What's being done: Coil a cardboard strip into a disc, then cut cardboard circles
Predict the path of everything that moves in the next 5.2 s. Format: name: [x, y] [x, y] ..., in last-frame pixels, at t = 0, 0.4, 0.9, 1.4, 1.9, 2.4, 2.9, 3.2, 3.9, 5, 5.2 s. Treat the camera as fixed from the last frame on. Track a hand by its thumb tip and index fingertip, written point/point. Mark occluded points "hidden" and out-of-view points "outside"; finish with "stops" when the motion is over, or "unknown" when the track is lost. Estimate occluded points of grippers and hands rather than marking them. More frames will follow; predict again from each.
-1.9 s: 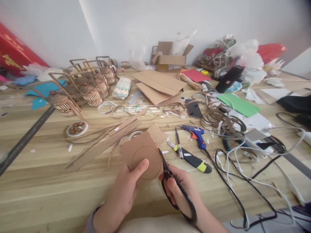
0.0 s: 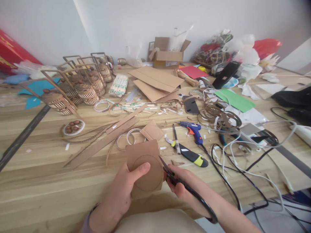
black-handled scissors: [173, 177] [171, 177] [172, 179] [172, 179] [173, 181] [174, 180] [176, 181] [174, 177] [170, 170] [179, 158] [189, 160]
cardboard piece with drawn circle: [146, 169] [146, 169] [147, 170] [149, 174] [150, 175] [152, 179] [153, 179] [154, 179] [150, 156] [149, 163] [145, 159]
left hand: [151, 160]/[152, 153] [151, 160]/[148, 148] [152, 161]/[150, 149] [151, 162]/[148, 155] [152, 163]/[149, 154] [157, 168]/[154, 159] [160, 170]/[158, 160] [160, 171]/[158, 159] [150, 152]/[153, 149] [151, 157]/[152, 149] [146, 154]/[147, 148]
right hand: [176, 187]/[166, 187] [173, 181]/[166, 189] [170, 181]/[169, 192] [172, 191]/[170, 192] [170, 190]/[173, 193] [178, 193]/[178, 191] [176, 200]/[167, 184] unknown

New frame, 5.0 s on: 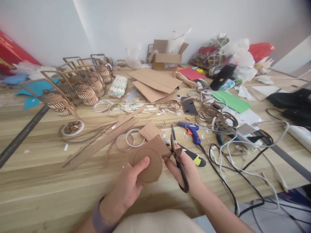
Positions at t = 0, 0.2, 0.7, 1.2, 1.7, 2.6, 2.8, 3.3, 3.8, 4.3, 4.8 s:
black-handled scissors: [177, 157] [186, 159] [173, 177] [169, 171] [171, 173] [171, 173] [172, 174] [173, 175] [181, 155] [177, 157] [181, 176]
cardboard piece with drawn circle: [148, 162] [144, 158] [145, 161] [149, 166] [149, 168] [150, 171] [151, 171] [151, 171] [151, 170] [150, 172] [145, 165]
left hand: [150, 156]/[151, 149] [144, 154]/[145, 148] [150, 157]/[148, 156] [153, 160]/[152, 156] [153, 161]/[155, 157] [155, 162]/[156, 158] [156, 163]/[156, 158] [155, 162]/[156, 160] [150, 166]/[152, 162] [153, 159]/[152, 162] [146, 153]/[147, 156]
right hand: [164, 155]/[162, 155] [173, 157]/[174, 156] [173, 183]/[168, 186] [174, 177]/[165, 185] [175, 177]/[169, 187] [174, 183]/[177, 190] [173, 184]/[180, 189] [176, 181]/[171, 187] [168, 164]/[169, 154] [163, 159]/[164, 157] [178, 189]/[173, 180]

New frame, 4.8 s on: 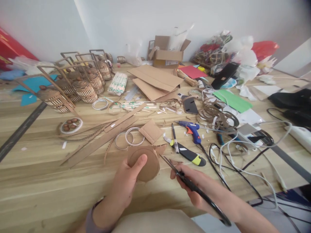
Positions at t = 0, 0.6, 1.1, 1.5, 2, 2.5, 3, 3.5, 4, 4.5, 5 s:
black-handled scissors: [181, 176] [172, 173] [172, 175] [174, 178] [174, 183] [173, 183] stops
cardboard piece with drawn circle: [145, 164] [150, 171] [150, 173] [151, 176] [150, 178] [150, 182] stops
left hand: [147, 153]/[147, 155] [153, 159]/[156, 159] [154, 161]/[157, 162] [156, 163]/[158, 165] [157, 166]/[156, 164] [157, 169]/[156, 163] [153, 165]/[152, 162] [154, 164]/[151, 163] [155, 165]/[154, 164] [153, 165]/[151, 163] [153, 167]/[152, 167]
right hand: [179, 189]/[173, 179] [181, 186]/[171, 185] [176, 186]/[175, 189] [177, 187]/[177, 193] [174, 194]/[171, 196] [169, 199]/[176, 198] [166, 197]/[177, 198] [166, 197]/[177, 199] [168, 199]/[174, 198] [171, 199]/[176, 199] [180, 196]/[169, 199]

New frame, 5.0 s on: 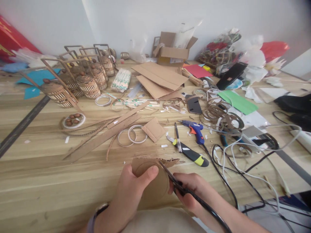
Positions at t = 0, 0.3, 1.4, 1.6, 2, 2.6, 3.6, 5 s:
cardboard piece with drawn circle: [152, 181] [152, 182] [154, 183] [154, 183] [154, 184] [155, 184] [156, 187] [157, 187]
left hand: [157, 165]/[155, 165] [156, 166]/[154, 166] [157, 167]/[151, 164] [157, 167]/[152, 164] [157, 167]/[154, 164] [158, 169]/[153, 163] [158, 173]/[154, 166] [160, 172]/[155, 169]
right hand: [187, 197]/[173, 198] [185, 197]/[173, 200] [183, 199]/[178, 204] [180, 200]/[178, 204] [180, 198]/[180, 203] [175, 205]/[176, 203] [180, 198]/[180, 208] [180, 202]/[178, 202]

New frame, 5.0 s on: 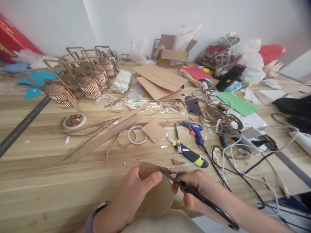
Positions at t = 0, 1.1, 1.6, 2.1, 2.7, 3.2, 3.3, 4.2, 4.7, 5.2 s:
cardboard piece with drawn circle: [156, 188] [157, 192] [156, 184] [150, 175] [151, 179] [152, 182] [152, 182] [153, 186] [153, 187] [154, 189]
left hand: [160, 172]/[155, 169] [162, 175]/[155, 171] [163, 170]/[160, 165] [157, 162]/[155, 161] [158, 167]/[158, 165] [159, 168]/[158, 164] [159, 169]/[158, 164] [160, 173]/[159, 164] [162, 175]/[159, 167] [163, 179]/[161, 172]
right hand: [180, 202]/[177, 202] [180, 203]/[193, 205] [180, 199]/[183, 200] [178, 200]/[171, 196] [178, 196]/[178, 200] [182, 201]/[179, 204] [181, 202]/[179, 205] [184, 211]/[178, 205] [185, 207]/[179, 205] [178, 210]/[181, 211]

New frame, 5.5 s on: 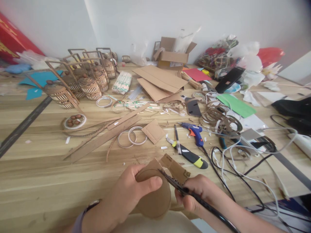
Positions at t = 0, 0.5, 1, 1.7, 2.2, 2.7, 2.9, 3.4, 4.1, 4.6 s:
black-handled scissors: [184, 190] [184, 192] [178, 185] [209, 169] [181, 160] [182, 164] [182, 166] [191, 188] [180, 184] [179, 184]
cardboard piece with drawn circle: [154, 190] [153, 192] [149, 178] [147, 171] [153, 180] [155, 186] [155, 187] [151, 177] [156, 187] [157, 188]
left hand: [163, 180]/[162, 172] [162, 181]/[158, 172] [158, 163]/[158, 160] [151, 155]/[147, 155] [160, 164]/[157, 162] [162, 170]/[160, 167] [164, 171]/[164, 171] [155, 160]/[151, 159] [158, 171]/[158, 167] [160, 170]/[155, 169]
right hand: [182, 204]/[188, 213] [182, 207]/[189, 214] [172, 196]/[181, 203] [182, 173]/[186, 165] [166, 172]/[167, 161] [167, 175]/[171, 168] [167, 170]/[169, 164] [185, 198]/[183, 196] [175, 202]/[179, 197] [173, 204]/[183, 200]

